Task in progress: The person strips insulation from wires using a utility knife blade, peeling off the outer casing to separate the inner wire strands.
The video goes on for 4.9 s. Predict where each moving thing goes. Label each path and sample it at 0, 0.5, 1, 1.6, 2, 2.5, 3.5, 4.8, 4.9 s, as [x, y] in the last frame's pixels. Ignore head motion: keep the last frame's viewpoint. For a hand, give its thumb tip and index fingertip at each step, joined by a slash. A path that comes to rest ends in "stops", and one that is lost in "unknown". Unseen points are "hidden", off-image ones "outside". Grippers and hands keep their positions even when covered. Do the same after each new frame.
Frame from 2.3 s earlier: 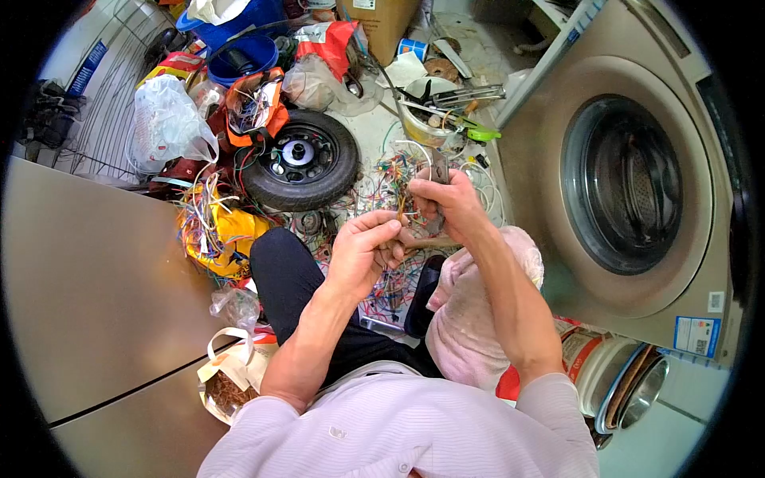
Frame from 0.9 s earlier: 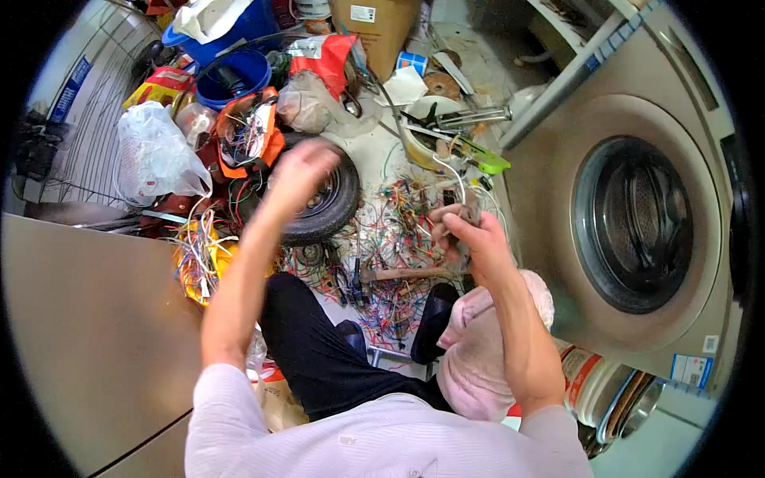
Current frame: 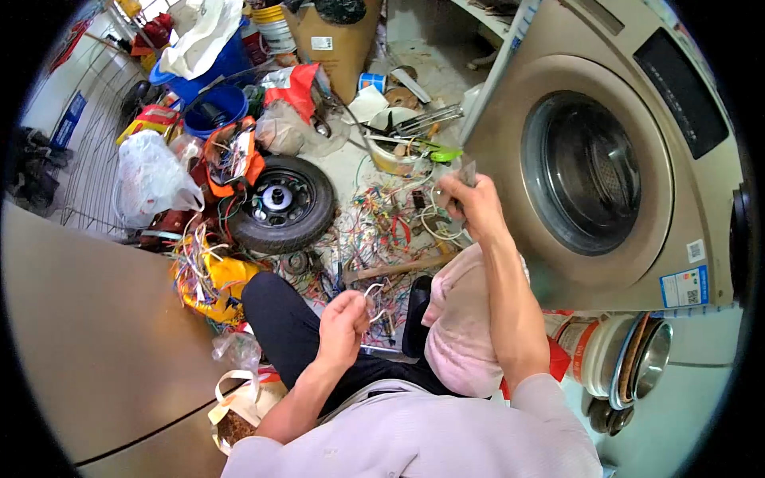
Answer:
grey utility knife blade: [466, 179] [414, 214] [418, 222] [410, 232] [408, 230] [404, 233] [480, 221] [485, 297] [483, 298]
thin white cable: [372, 304] [385, 231] [371, 227] [366, 239] [362, 235] [357, 238] [454, 228] [479, 283] [476, 285]
left hand: [361, 297]/[368, 303] [404, 282]/[408, 284] [350, 220]/[357, 210] [338, 218]/[358, 213] [335, 221]/[356, 212] [328, 222]/[350, 210] [428, 278]/[433, 278] [453, 309]/[451, 304] [447, 314]/[446, 310]
right hand: [443, 179]/[440, 186] [393, 232]/[389, 227] [396, 243]/[391, 239] [391, 259]/[388, 253] [386, 253]/[387, 247] [385, 253]/[385, 246] [453, 225]/[458, 228] [480, 304]/[486, 290] [480, 305]/[486, 290]

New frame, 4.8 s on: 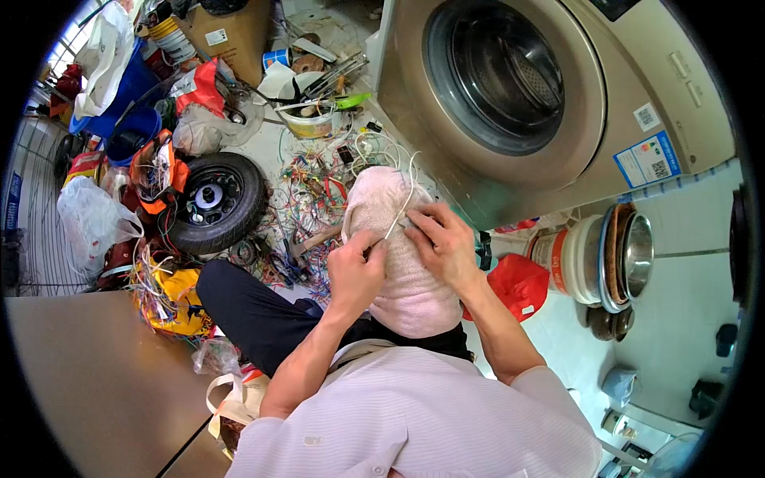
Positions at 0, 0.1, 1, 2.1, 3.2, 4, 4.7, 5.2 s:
grey utility knife blade: [415, 222] [412, 224] [416, 223] [414, 253] [369, 260] [426, 183] [405, 215] [403, 214]
thin white cable: [403, 209] [400, 212] [380, 254] [384, 261] [344, 273] [393, 203] [394, 205] [392, 215]
left hand: [383, 244]/[381, 240] [378, 250]/[377, 248] [346, 316]/[347, 314] [365, 297]/[372, 295] [314, 281]/[329, 269] [390, 218]/[390, 225] [387, 229]/[391, 233] [382, 249]/[385, 253]
right hand: [412, 232]/[413, 215] [412, 232]/[413, 215] [414, 230]/[416, 213] [382, 265]/[382, 267] [351, 286]/[345, 283] [426, 190]/[436, 182] [405, 226]/[404, 207] [405, 225]/[404, 206]

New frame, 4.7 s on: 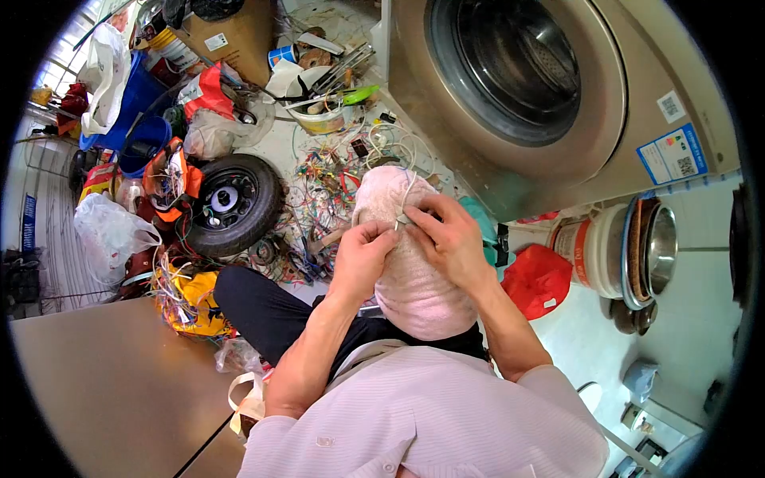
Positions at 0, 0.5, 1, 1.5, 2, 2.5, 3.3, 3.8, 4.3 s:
grey utility knife blade: [412, 219] [410, 218] [415, 218] [416, 220] [418, 217] [425, 215] [426, 216] [429, 229] [371, 287]
thin white cable: [402, 208] [400, 219] [398, 234] [395, 245] [385, 268] [384, 272] [377, 286] [365, 285] [306, 319]
left hand: [395, 233]/[400, 236] [390, 254]/[395, 258] [384, 288]/[387, 292] [371, 311]/[372, 316] [354, 348]/[357, 352] [340, 373]/[344, 375] [327, 384]/[331, 384] [318, 359]/[321, 362] [269, 345]/[273, 346]
right hand: [413, 231]/[411, 211] [414, 229]/[411, 210] [415, 230]/[414, 212] [415, 232]/[414, 213] [420, 229]/[417, 211] [422, 229]/[423, 210] [427, 224]/[428, 209] [423, 238]/[430, 213] [360, 297]/[339, 274]

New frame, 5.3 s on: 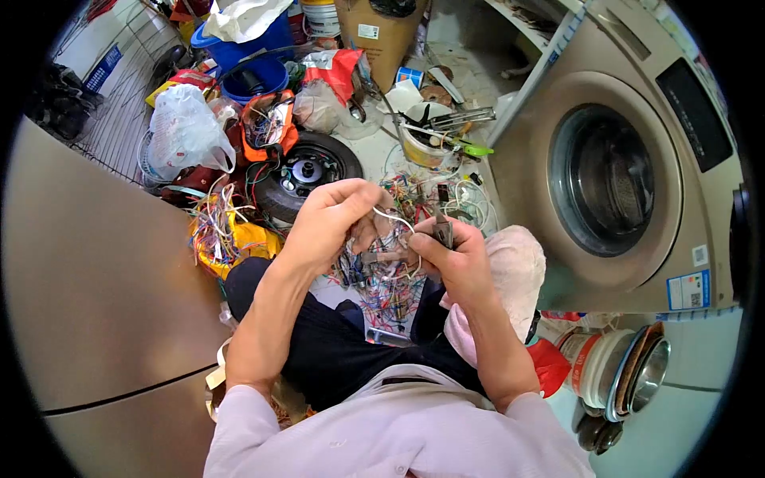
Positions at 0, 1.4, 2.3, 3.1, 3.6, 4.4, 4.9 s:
grey utility knife blade: [442, 232] [547, 222] [506, 276] [501, 274] [511, 287] [556, 277] [604, 278]
thin white cable: [404, 223] [497, 225] [505, 257] [501, 258] [502, 268] [507, 278] [410, 246]
left hand: [381, 194]/[388, 211] [449, 262]/[450, 254] [487, 274]/[485, 281] [479, 275]/[478, 277] [487, 279]/[492, 277] [478, 294]/[483, 294] [378, 267]/[384, 267]
right hand: [414, 238]/[411, 239] [536, 199]/[534, 196] [504, 287]/[511, 268] [498, 284]/[504, 266] [504, 289]/[511, 265] [535, 263]/[532, 267] [624, 257]/[617, 261]

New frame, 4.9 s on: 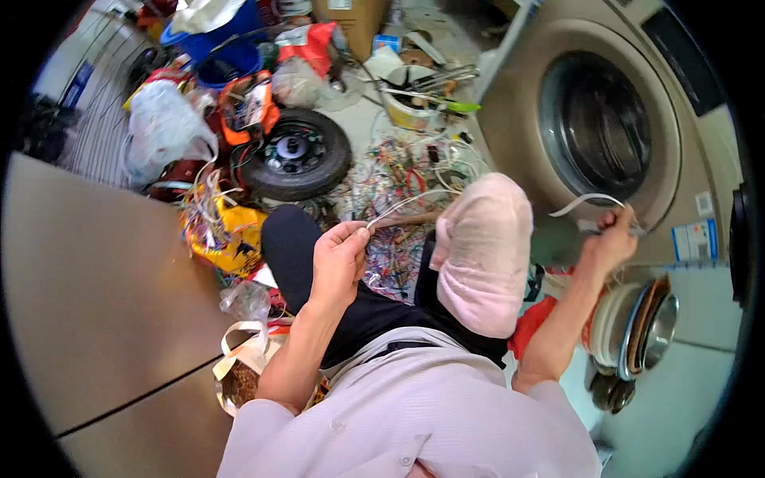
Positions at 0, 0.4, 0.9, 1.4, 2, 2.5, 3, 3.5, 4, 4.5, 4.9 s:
grey utility knife blade: [607, 227] [485, 163] [429, 218] [425, 238] [466, 233] [542, 235] [503, 247] [484, 251] [479, 253] [466, 264] [476, 267]
thin white cable: [399, 204] [387, 213] [399, 228] [393, 225] [399, 226] [410, 234] [457, 212] [451, 227] [444, 239] [388, 211] [390, 239]
left hand: [369, 229]/[375, 229] [370, 230]/[375, 227] [390, 245]/[397, 238] [392, 236]/[398, 227] [312, 199]/[320, 203] [249, 196]/[254, 200] [433, 221]/[434, 232] [437, 216]/[447, 225] [437, 204]/[438, 219] [354, 163]/[360, 176] [333, 160]/[342, 172]
right hand: [626, 205]/[620, 209] [441, 149]/[437, 145] [401, 220]/[401, 222] [397, 246]/[399, 246] [488, 190]/[475, 200] [550, 204]/[547, 215] [483, 238]/[485, 246] [460, 250]/[462, 257] [451, 258]/[453, 263] [441, 267]/[439, 272] [448, 270]/[447, 272]

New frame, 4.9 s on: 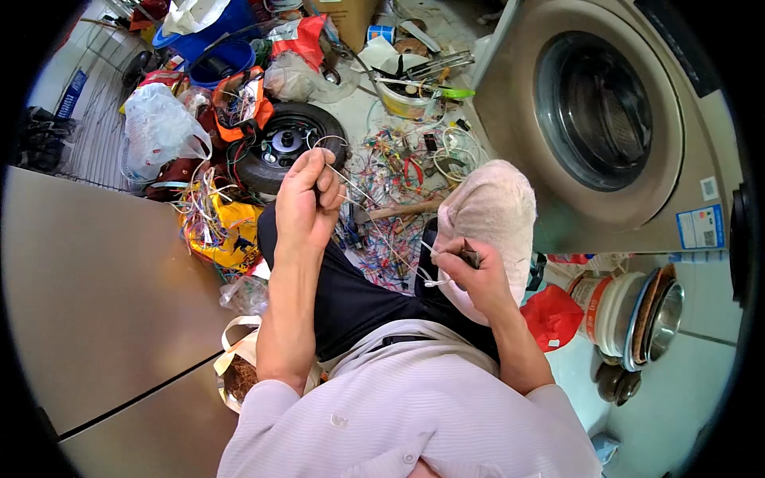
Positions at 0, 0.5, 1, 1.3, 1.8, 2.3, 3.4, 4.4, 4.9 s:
grey utility knife blade: [469, 256] [495, 246] [483, 246] [488, 220] [537, 223] [550, 233] [371, 231] [309, 234] [330, 223]
thin white cable: [377, 228] [383, 227] [377, 219] [386, 212] [384, 207] [305, 226] [294, 220] [260, 241] [298, 252]
left hand: [316, 151]/[326, 162] [317, 155]/[331, 163] [304, 152]/[317, 159] [284, 156]/[295, 166] [206, 184]/[216, 188] [191, 236]/[196, 239] [208, 222]/[215, 224] [217, 232]/[226, 228] [267, 250]/[253, 229]
right hand: [439, 259]/[438, 261] [459, 245]/[457, 238] [453, 246]/[448, 241] [461, 212]/[455, 214] [544, 191]/[540, 201] [550, 200]/[545, 208] [358, 230]/[362, 225] [288, 250]/[289, 247] [309, 241]/[309, 243]

